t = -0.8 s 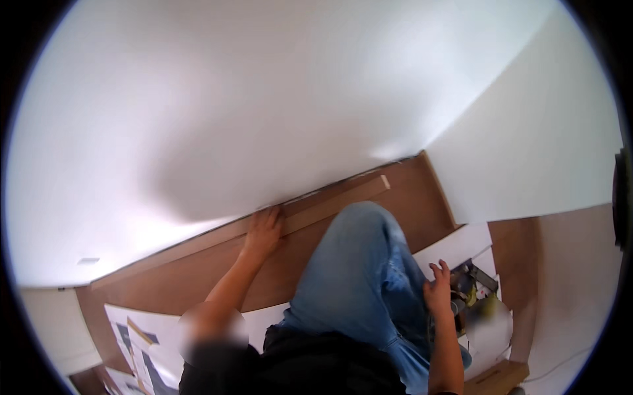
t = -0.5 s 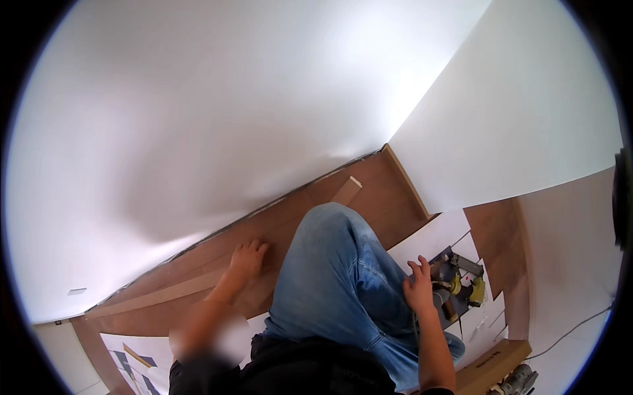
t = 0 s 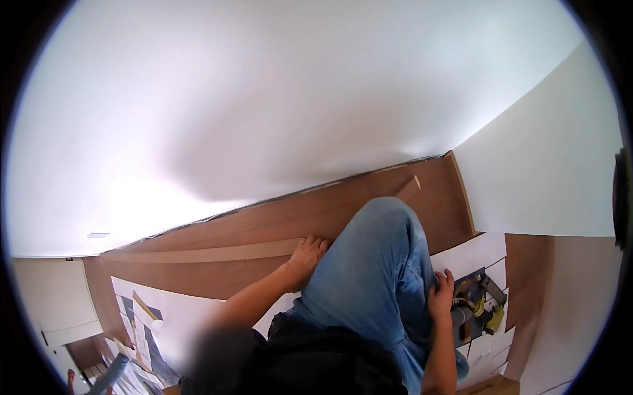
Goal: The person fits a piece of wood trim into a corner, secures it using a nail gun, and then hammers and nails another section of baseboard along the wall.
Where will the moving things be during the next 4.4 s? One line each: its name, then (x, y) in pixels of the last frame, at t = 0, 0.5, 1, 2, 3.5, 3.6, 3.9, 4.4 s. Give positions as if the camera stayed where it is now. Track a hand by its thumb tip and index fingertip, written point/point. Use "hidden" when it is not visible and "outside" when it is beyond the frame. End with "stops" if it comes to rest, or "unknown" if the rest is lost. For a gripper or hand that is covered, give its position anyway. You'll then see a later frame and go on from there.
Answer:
short wooden trim piece: (404, 193) (380, 177) (387, 166) (362, 167) (370, 162) (369, 161) (372, 160) (383, 175)
yellow-green nail gun: (489, 306) (489, 306) (489, 306) (489, 306) (489, 306) (489, 306) (490, 301) (494, 294)
beige air hose: hidden (459, 299) (459, 299) (459, 299) (422, 348) (422, 349) (427, 360) (427, 360)
left hand: (318, 259)/(325, 246) (331, 206)/(330, 194) (339, 189)/(338, 178) (283, 193)/(278, 202) (295, 181)/(290, 193) (295, 180)/(290, 193) (300, 179)/(292, 190) (320, 193)/(308, 200)
right hand: (433, 287)/(437, 273) (429, 285)/(433, 273) (429, 284)/(433, 273) (426, 280)/(431, 271) (459, 287)/(465, 281) (466, 292)/(472, 286) (479, 320)/(480, 319) (467, 267)/(468, 265)

